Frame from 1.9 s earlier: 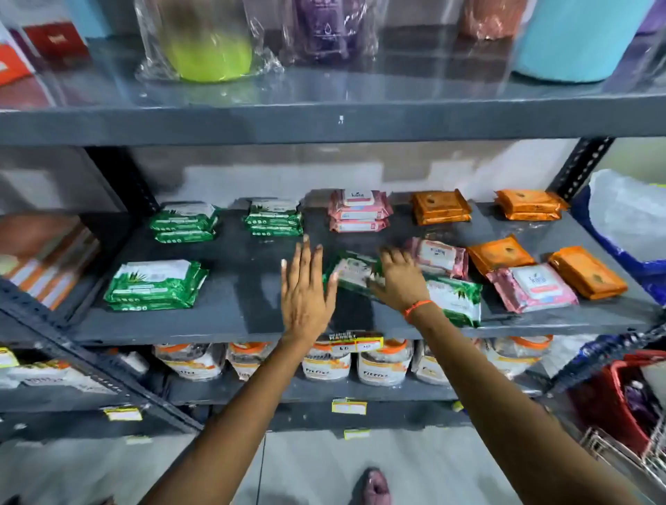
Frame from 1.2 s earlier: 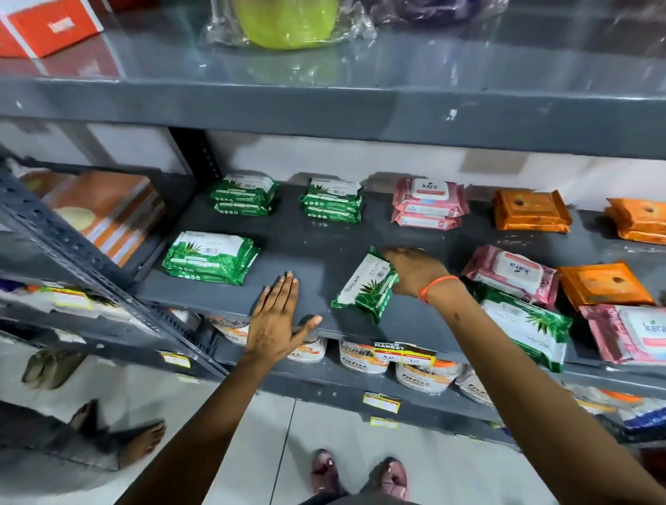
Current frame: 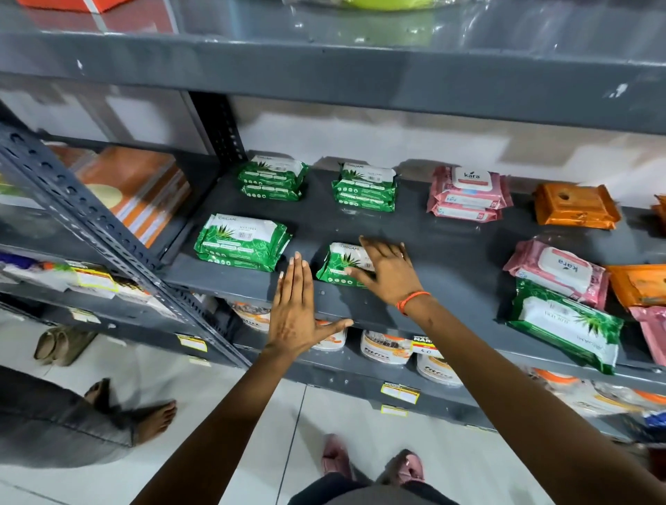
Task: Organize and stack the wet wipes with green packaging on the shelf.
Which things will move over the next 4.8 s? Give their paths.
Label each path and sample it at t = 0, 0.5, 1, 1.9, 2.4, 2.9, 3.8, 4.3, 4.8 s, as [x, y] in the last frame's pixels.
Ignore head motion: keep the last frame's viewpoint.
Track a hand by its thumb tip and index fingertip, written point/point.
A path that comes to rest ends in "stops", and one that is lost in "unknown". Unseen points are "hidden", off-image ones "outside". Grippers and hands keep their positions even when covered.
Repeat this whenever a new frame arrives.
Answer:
green wet wipes pack: [565, 325] [565, 325] [533, 319] [365, 261] [365, 265] [359, 260] [354, 256] [356, 253] [353, 249]
left hand: [353, 318]/[304, 265] [442, 319]/[413, 277] [458, 325]/[419, 295] [338, 298]/[300, 276] [338, 298]/[301, 274] [337, 298]/[300, 274] [330, 276]/[300, 257] [339, 240]/[324, 245] [330, 236]/[318, 240]
right hand: [353, 268]/[364, 238] [474, 296]/[480, 263] [533, 344]/[529, 289] [374, 226]/[370, 221] [391, 251]/[343, 243] [366, 255]/[358, 229] [352, 240]/[369, 216] [382, 252]/[394, 244] [378, 250]/[385, 239]

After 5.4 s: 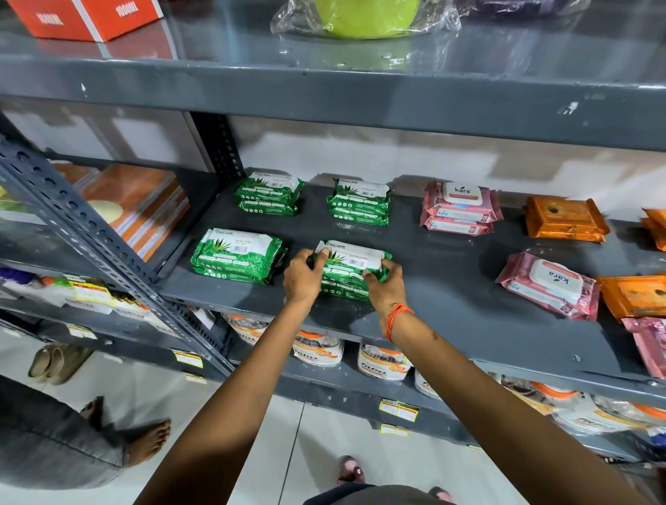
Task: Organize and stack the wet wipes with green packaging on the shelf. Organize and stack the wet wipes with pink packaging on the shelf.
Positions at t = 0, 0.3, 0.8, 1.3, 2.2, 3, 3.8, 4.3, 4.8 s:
pink wet wipes pack: [549, 284] [549, 284] [549, 284] [572, 290] [477, 310] [496, 304] [496, 304] [496, 304] [482, 311]
pink wet wipes pack: [649, 345] [649, 345] [649, 345] [649, 345] [649, 345] [649, 345] [577, 335] [458, 278] [457, 281]
left hand: [325, 248]/[315, 255] [321, 250]/[312, 259] [319, 250]/[311, 263] [447, 272]/[419, 257] [441, 330]/[403, 306] [538, 366]/[503, 316] [484, 345]/[457, 306] [445, 331]/[411, 304] [456, 276]/[428, 262]
right hand: [368, 272]/[382, 262] [368, 268]/[379, 252] [364, 269]/[375, 255] [496, 280]/[511, 248] [483, 329]/[458, 278] [583, 326]/[612, 289] [620, 349]/[603, 309] [488, 298]/[470, 262] [484, 271]/[497, 262]

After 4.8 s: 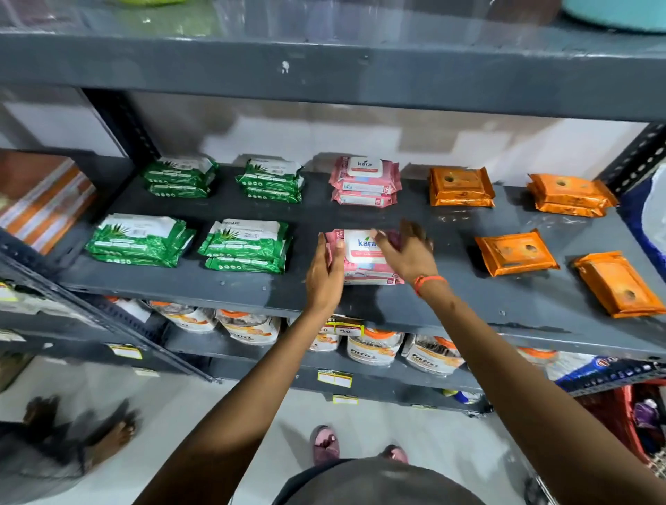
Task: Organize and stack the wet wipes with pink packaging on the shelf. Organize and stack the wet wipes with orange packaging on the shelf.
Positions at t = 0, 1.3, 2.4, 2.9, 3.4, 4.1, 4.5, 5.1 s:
pink wet wipes pack: [364, 274] [342, 271] stops
orange wet wipes pack: [516, 253] [535, 252] [515, 276] [531, 280] [549, 287] [549, 287] [549, 287] [534, 289]
orange wet wipes pack: [618, 284] [618, 284] [618, 284] [618, 284] [618, 282] [499, 266] stops
left hand: [341, 244]/[323, 233] [426, 277]/[420, 248] [465, 309]/[429, 282] [466, 310]/[429, 281] [466, 311]/[429, 281] [467, 310]/[429, 283] [468, 303]/[432, 280] [476, 268]/[469, 266]
right hand: [366, 237]/[386, 229] [468, 252]/[484, 227] [506, 263]/[509, 235] [489, 303]/[484, 263] [591, 273]/[614, 267] [509, 243]/[515, 232] [510, 281]/[498, 243] [494, 278]/[493, 236]

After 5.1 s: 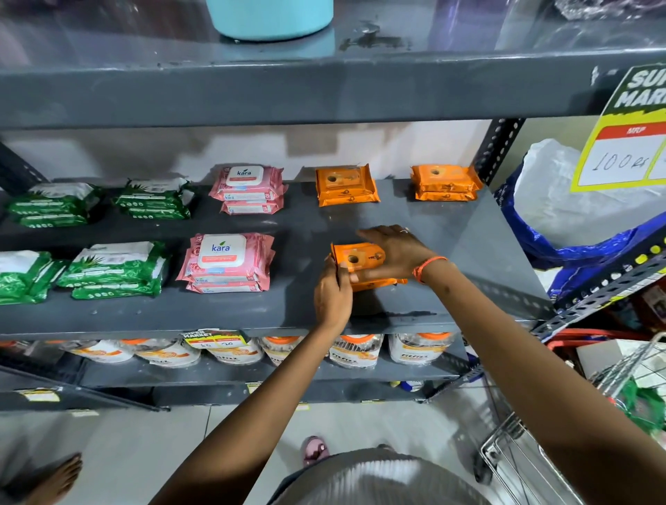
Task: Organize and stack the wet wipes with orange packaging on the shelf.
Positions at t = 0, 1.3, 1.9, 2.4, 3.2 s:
pink wet wipes pack: [226, 283] [226, 283] [241, 282] [237, 281] [233, 282]
left hand: [341, 264]/[342, 262] [242, 241]/[231, 227] [201, 248]/[208, 266] [190, 247]/[181, 251] [86, 261]/[74, 266]
right hand: [356, 272]/[360, 230] [287, 239]/[296, 228] [255, 245]/[261, 251] [234, 232]/[254, 230] [128, 263]/[161, 265]

